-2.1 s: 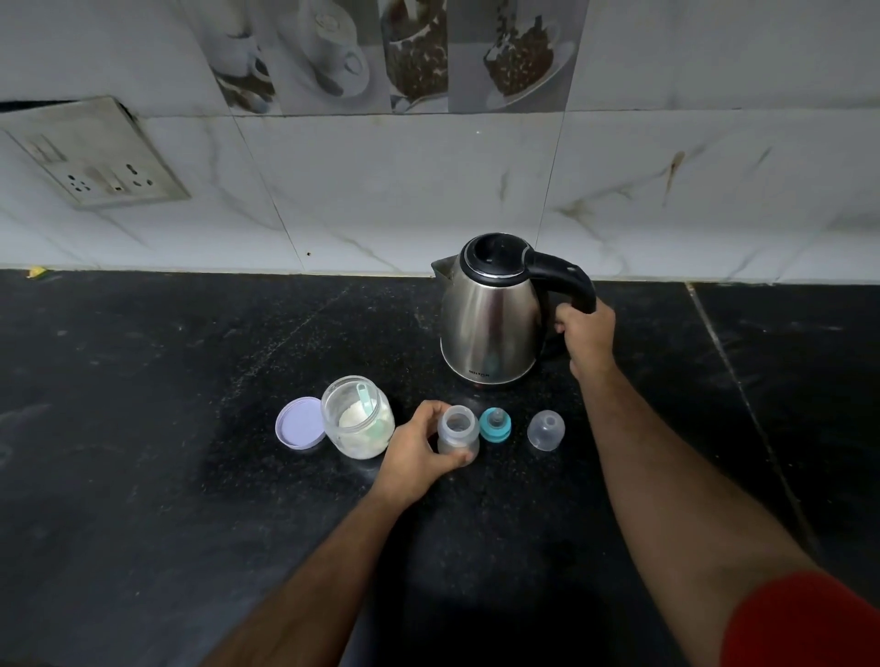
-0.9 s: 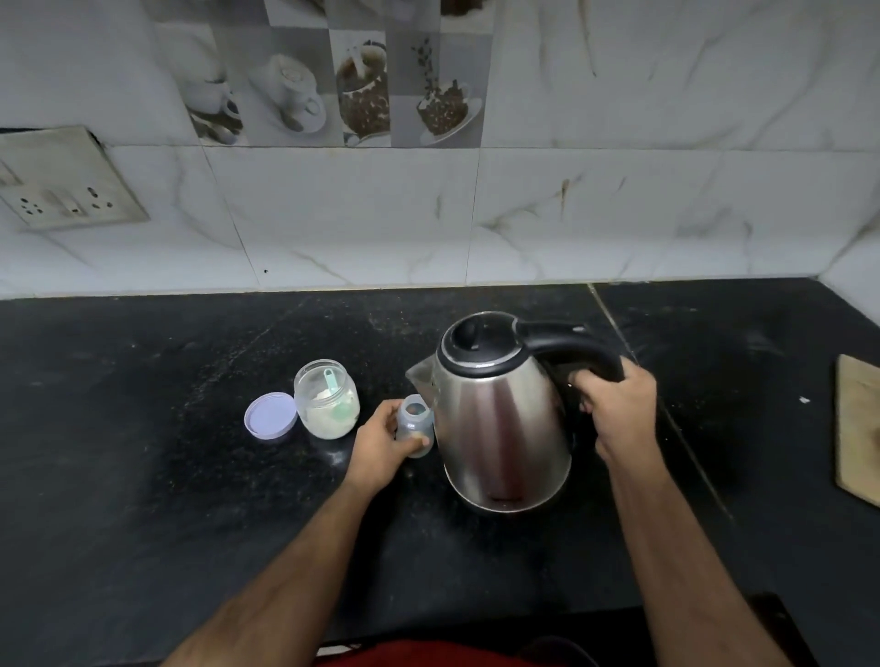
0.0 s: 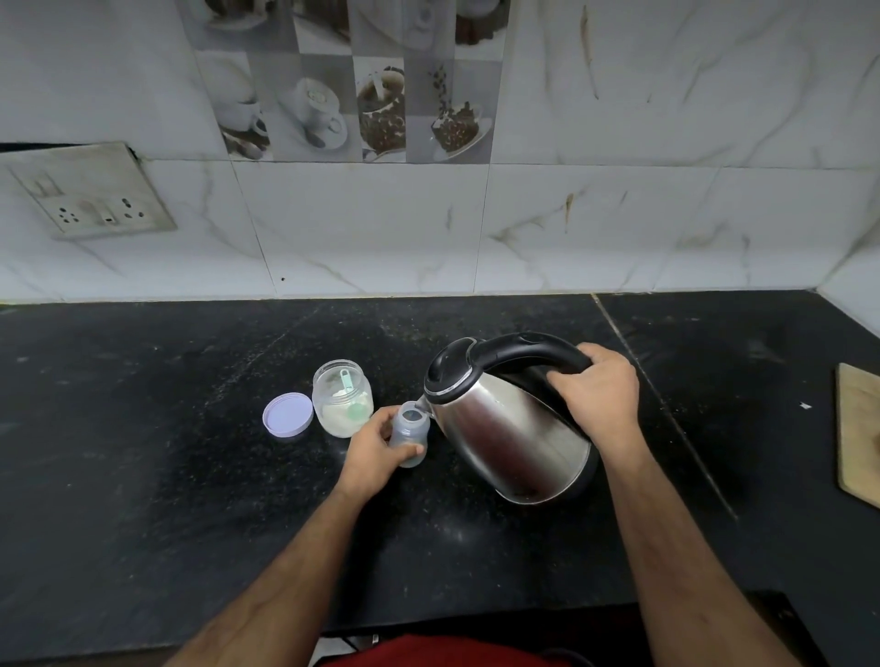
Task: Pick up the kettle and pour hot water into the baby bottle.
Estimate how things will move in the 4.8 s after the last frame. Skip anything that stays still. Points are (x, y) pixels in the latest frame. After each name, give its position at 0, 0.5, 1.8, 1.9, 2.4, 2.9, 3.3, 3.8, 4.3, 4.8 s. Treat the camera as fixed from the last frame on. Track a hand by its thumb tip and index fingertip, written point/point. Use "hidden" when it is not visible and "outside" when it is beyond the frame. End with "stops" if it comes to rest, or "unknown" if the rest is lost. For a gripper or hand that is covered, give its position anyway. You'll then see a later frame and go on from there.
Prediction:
steel electric kettle with black handle: (506, 426) (503, 422) (507, 403) stops
right hand: (551, 372)/(559, 372) (538, 363)/(548, 366) (543, 339)/(554, 341) stops

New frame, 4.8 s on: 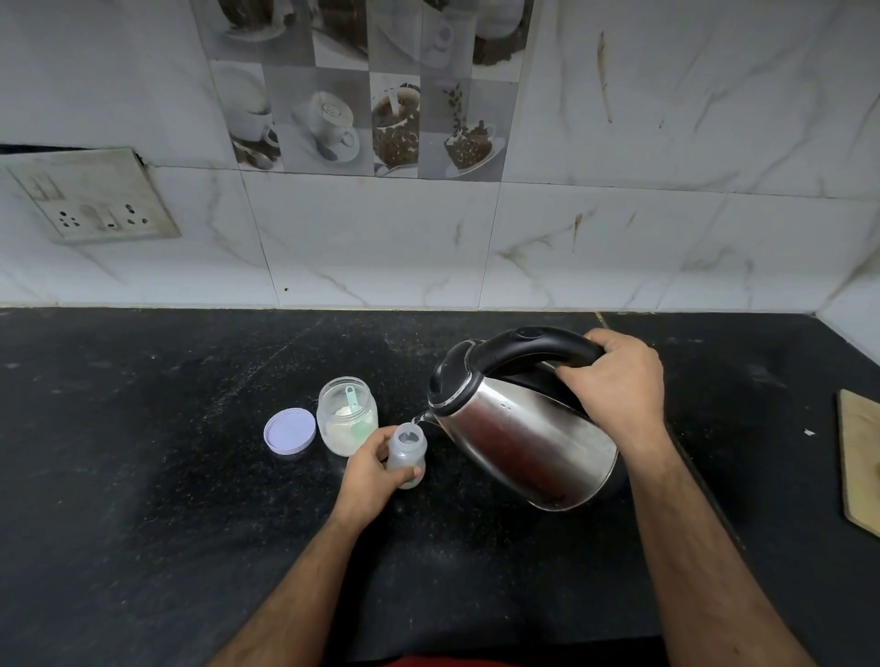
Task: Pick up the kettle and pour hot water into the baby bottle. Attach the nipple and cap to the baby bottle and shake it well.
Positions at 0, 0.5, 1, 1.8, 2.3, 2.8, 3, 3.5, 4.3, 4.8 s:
steel electric kettle with black handle: (520, 428) (516, 429) (513, 410) (473, 298) (454, 314) (449, 327) stops
translucent baby bottle: (407, 454) (407, 453) (410, 447) (424, 439) (423, 440) (423, 441) (423, 440) (423, 440) (430, 459) (431, 477)
left hand: (418, 476)/(408, 435) (419, 474)/(409, 433) (422, 469)/(410, 429) (434, 460)/(423, 423) (435, 462)/(421, 427) (435, 463)/(420, 426) (435, 463)/(421, 425) (434, 465)/(422, 429) (440, 486)/(429, 449) (441, 505)/(429, 464)
right hand: (555, 364)/(570, 365) (551, 364)/(562, 364) (563, 358)/(568, 357) (537, 289)/(549, 270) (503, 313)/(512, 295) (497, 329)/(505, 312) (499, 331)/(505, 316) (507, 339)/(518, 329) (466, 431)/(472, 395) (466, 439)/(471, 405)

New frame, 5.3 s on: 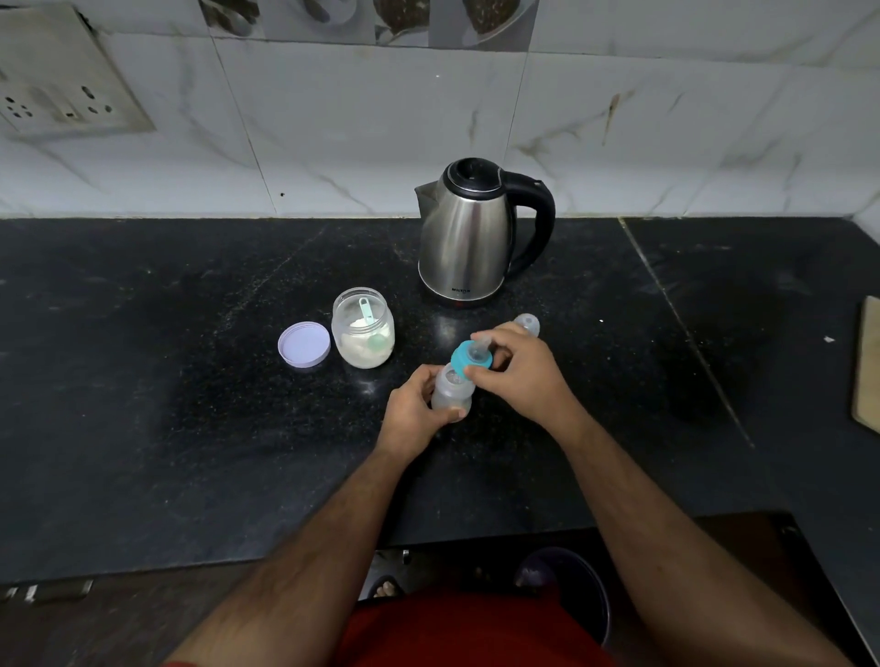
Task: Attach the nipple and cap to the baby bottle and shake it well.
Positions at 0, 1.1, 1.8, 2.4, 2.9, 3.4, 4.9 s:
bottle nipple with teal ring: (472, 358) (457, 372) stops
right hand: (469, 371)/(471, 338) (455, 391)/(449, 335) (449, 400)/(447, 345) (453, 395)/(444, 361) (452, 392)/(444, 357) (453, 396)/(441, 357) (431, 383)/(451, 365)

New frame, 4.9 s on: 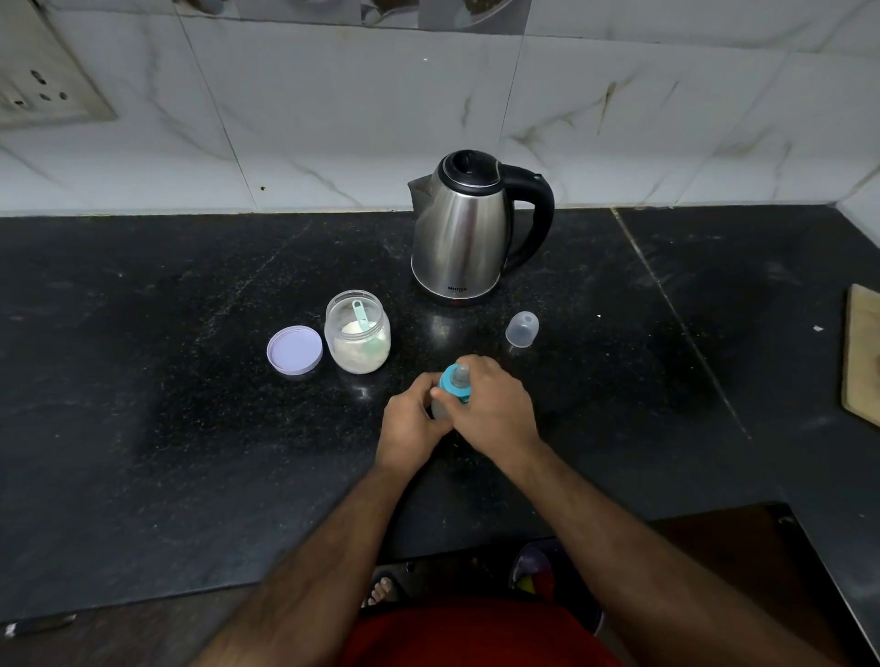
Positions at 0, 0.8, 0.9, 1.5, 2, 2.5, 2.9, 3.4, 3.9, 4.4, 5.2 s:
translucent baby bottle: (443, 407) (441, 408) (441, 409) (456, 405) (457, 406) (458, 408) (454, 411) (453, 410) (452, 411) (462, 421) (554, 421)
bottle nipple with teal ring: (458, 381) (459, 381) (459, 382) (459, 380) (458, 382) (459, 382) (457, 387) (458, 387) (460, 386) (469, 393) (589, 377)
clear plastic bottle cap: (523, 329) (523, 329) (523, 329) (527, 330) (522, 329) (490, 339) (465, 375) (463, 376) (463, 375) (473, 379) (600, 364)
left hand: (461, 414)/(452, 386) (460, 413)/(450, 386) (461, 413)/(452, 388) (471, 421)/(455, 381) (470, 426)/(449, 375) (463, 420)/(450, 377) (462, 419)/(450, 382) (461, 419)/(448, 384) (460, 421)/(447, 377) (439, 464)/(409, 415) (454, 464)/(418, 410)
right hand: (434, 391)/(454, 371) (438, 390)/(456, 371) (438, 390)/(455, 371) (520, 339)/(531, 317) (520, 340)/(528, 318) (488, 356)/(499, 315) (467, 397)/(463, 354) (464, 398)/(461, 354) (456, 404)/(463, 344) (456, 419)/(471, 372) (579, 391)/(609, 343)

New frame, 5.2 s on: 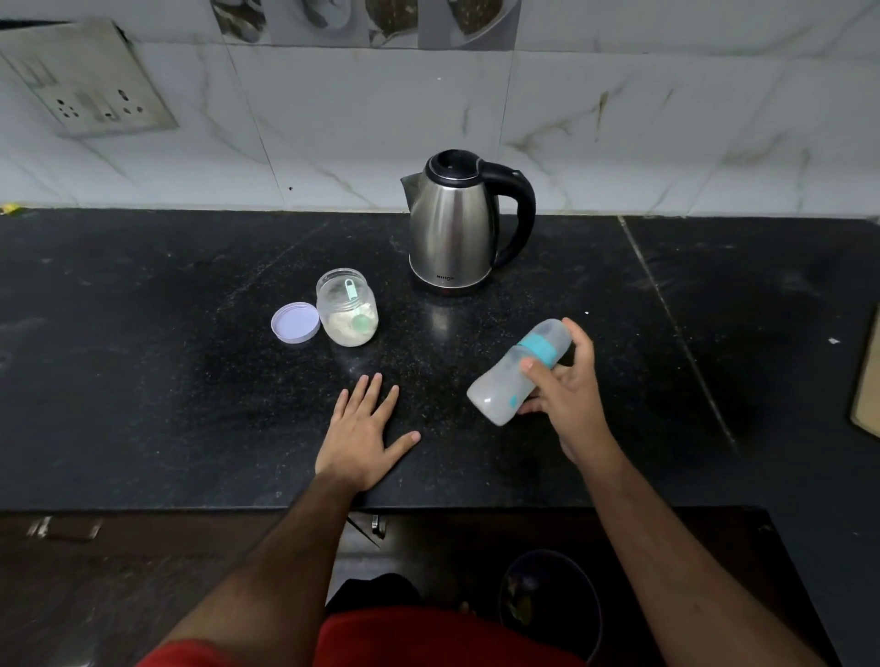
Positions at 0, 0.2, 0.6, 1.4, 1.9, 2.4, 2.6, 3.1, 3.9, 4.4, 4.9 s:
translucent baby bottle: (502, 389) (492, 406) (483, 414) (487, 404) (498, 387) (483, 424) (507, 382) (485, 411) (476, 423) (489, 392) (494, 368)
bottle nipple with teal ring: (538, 349) (527, 361) (513, 365) (526, 356) (545, 350) (512, 370) (552, 347) (522, 362) (507, 369) (527, 344) (541, 331)
clear plastic bottle cap: (549, 337) (536, 347) (523, 350) (535, 344) (557, 342) (520, 356) (564, 339) (533, 349) (517, 354) (539, 331) (555, 322)
right hand: (525, 360)/(561, 320) (515, 375)/(547, 329) (503, 381)/(533, 330) (514, 369)/(544, 330) (528, 363)/(559, 331) (504, 387)/(528, 337) (533, 356)/(564, 326) (508, 380)/(536, 335) (497, 388)/(525, 335) (513, 356)/(545, 316) (522, 343)/(559, 310)

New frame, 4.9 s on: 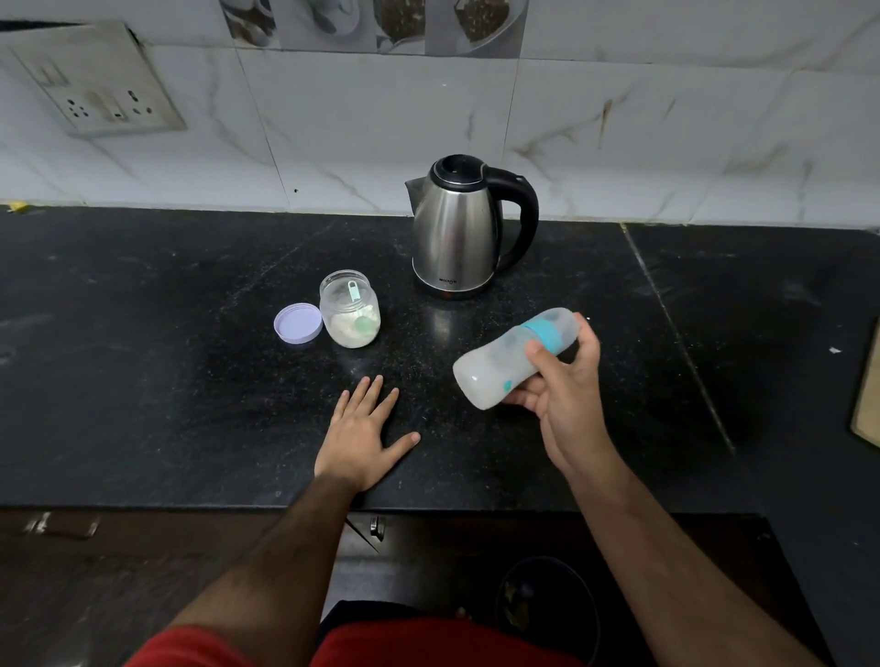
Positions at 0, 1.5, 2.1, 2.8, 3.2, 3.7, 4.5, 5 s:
translucent baby bottle: (495, 370) (488, 408) (502, 384) (498, 392) (507, 389) (478, 429) (497, 392) (489, 379)
bottle nipple with teal ring: (543, 334) (520, 359) (547, 345) (542, 352) (553, 350) (507, 377) (513, 344) (502, 332)
clear plastic bottle cap: (557, 326) (531, 344) (560, 337) (556, 341) (566, 340) (519, 361) (519, 323) (508, 310)
left hand: (416, 431)/(393, 385) (416, 431)/(393, 385) (416, 431)/(393, 385) (416, 431)/(393, 385) (416, 431)/(393, 385) (416, 432)/(393, 385) (478, 360)/(488, 354) (473, 347)/(484, 337)
right hand: (523, 346)/(561, 314) (510, 375)/(536, 329) (529, 359)/(561, 325) (526, 367)/(562, 328) (535, 363)/(569, 327) (495, 399)/(525, 341) (504, 373)/(504, 338) (492, 360)/(497, 318)

